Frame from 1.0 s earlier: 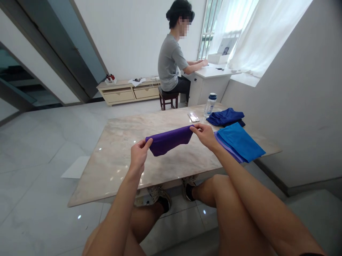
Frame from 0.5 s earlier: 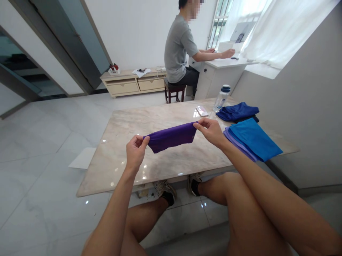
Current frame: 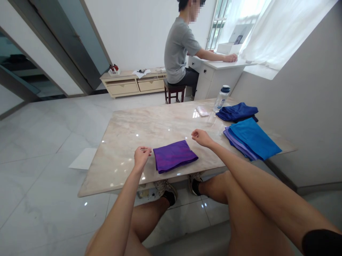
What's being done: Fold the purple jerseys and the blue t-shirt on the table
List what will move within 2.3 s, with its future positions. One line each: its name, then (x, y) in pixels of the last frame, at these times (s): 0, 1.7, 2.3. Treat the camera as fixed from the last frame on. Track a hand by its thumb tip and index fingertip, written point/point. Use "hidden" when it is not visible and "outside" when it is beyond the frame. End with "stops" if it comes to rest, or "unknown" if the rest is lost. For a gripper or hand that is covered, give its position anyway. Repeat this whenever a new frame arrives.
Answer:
dark purple jersey: (175, 156) (110, 170) (111, 166)
left hand: (153, 145)/(147, 148) (102, 186)/(93, 185) (121, 168)/(116, 160)
right hand: (193, 137)/(191, 136) (160, 158)/(164, 157) (160, 166)/(161, 163)

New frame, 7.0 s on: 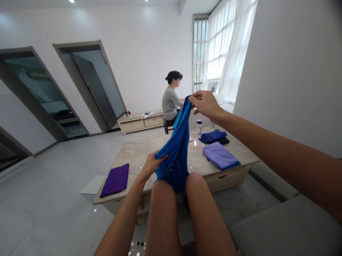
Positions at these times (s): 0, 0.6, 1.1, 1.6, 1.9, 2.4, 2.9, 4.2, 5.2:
bright blue t-shirt: (175, 151) (158, 113) (160, 148) (168, 160) (168, 160) (171, 165) (170, 164) (169, 161) (170, 169)
left hand: (168, 154)/(165, 153) (126, 84)/(127, 91) (145, 164)/(146, 165) (155, 174)/(153, 168) (154, 178)/(154, 178) (139, 201)/(141, 202) (154, 176)/(152, 172) (154, 161)/(152, 157) (148, 186)/(146, 189)
right hand: (187, 97)/(190, 98) (185, 64)/(186, 67) (186, 152)/(187, 154) (185, 165)/(182, 162) (188, 165)/(187, 165) (207, 183)/(209, 187) (190, 170)/(187, 166) (180, 156)/(180, 151) unknown

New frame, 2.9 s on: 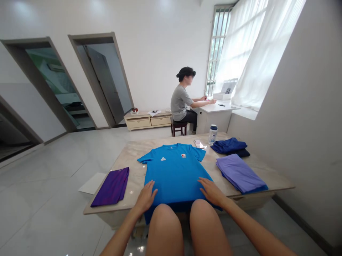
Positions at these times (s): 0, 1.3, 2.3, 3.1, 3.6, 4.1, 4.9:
bright blue t-shirt: (176, 175) (175, 170) (177, 182) (176, 185) (173, 187) stops
left hand: (156, 189)/(154, 182) (158, 168)/(156, 162) (149, 202)/(146, 205) (158, 173)/(156, 167) (154, 179)/(148, 173) (149, 191)/(144, 183) (150, 186)/(148, 179)
right hand: (201, 188)/(197, 181) (188, 166)/(188, 159) unknown

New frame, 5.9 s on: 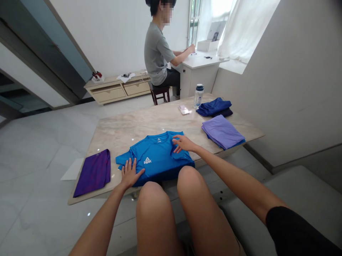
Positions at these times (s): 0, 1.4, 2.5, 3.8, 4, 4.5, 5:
bright blue t-shirt: (158, 159) (161, 160) (165, 156) (165, 162) (165, 162) (165, 157) (160, 146)
left hand: (142, 168)/(134, 159) (122, 159)/(117, 165) (150, 152)/(148, 150) (151, 157)/(150, 155) (144, 152)/(144, 152) (144, 149)/(139, 151) (132, 121)/(129, 121)
right hand: (173, 138)/(173, 139) (176, 150)/(173, 142) (176, 149)/(174, 142) (174, 145)/(175, 147) (181, 145)/(181, 148) (178, 137)/(183, 137) (169, 108)/(172, 107)

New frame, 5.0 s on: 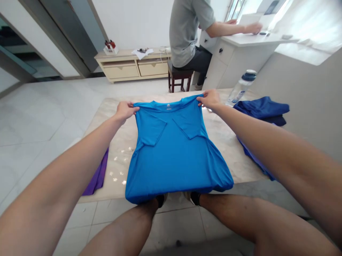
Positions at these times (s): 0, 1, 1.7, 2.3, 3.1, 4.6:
bright blue t-shirt: (175, 151) (176, 152) (175, 156) (177, 152) (174, 155) (166, 166)
left hand: (141, 108)/(137, 108) (151, 173)/(152, 161) (152, 170)/(155, 168) (183, 164)/(180, 165) (219, 156)/(216, 154) (190, 169)/(189, 167)
right hand: (195, 99)/(199, 98) (211, 156)/(206, 146) (208, 157)/(200, 155) (215, 153)/(215, 151) (231, 145)/(227, 146) (190, 135)/(198, 127)

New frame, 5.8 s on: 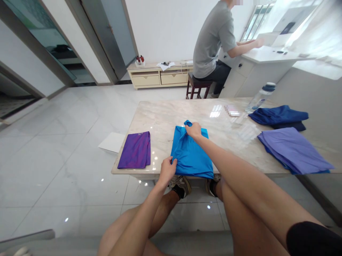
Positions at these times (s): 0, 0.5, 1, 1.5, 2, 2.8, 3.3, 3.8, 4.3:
left hand: (176, 159)/(178, 162) (171, 158)/(172, 157) (172, 165)/(169, 167) (169, 163)/(166, 167) (170, 161)/(166, 164) (169, 160)/(166, 163) (170, 161)/(167, 163) (171, 165)/(168, 168) (173, 153)/(171, 151)
right hand: (186, 126)/(186, 128) (196, 130)/(193, 132) (182, 130)/(180, 125) (189, 136)/(188, 135) (206, 168)/(209, 170) (210, 175)/(209, 178) (218, 171)/(215, 175) (224, 186)/(222, 189) (211, 142)/(213, 148)

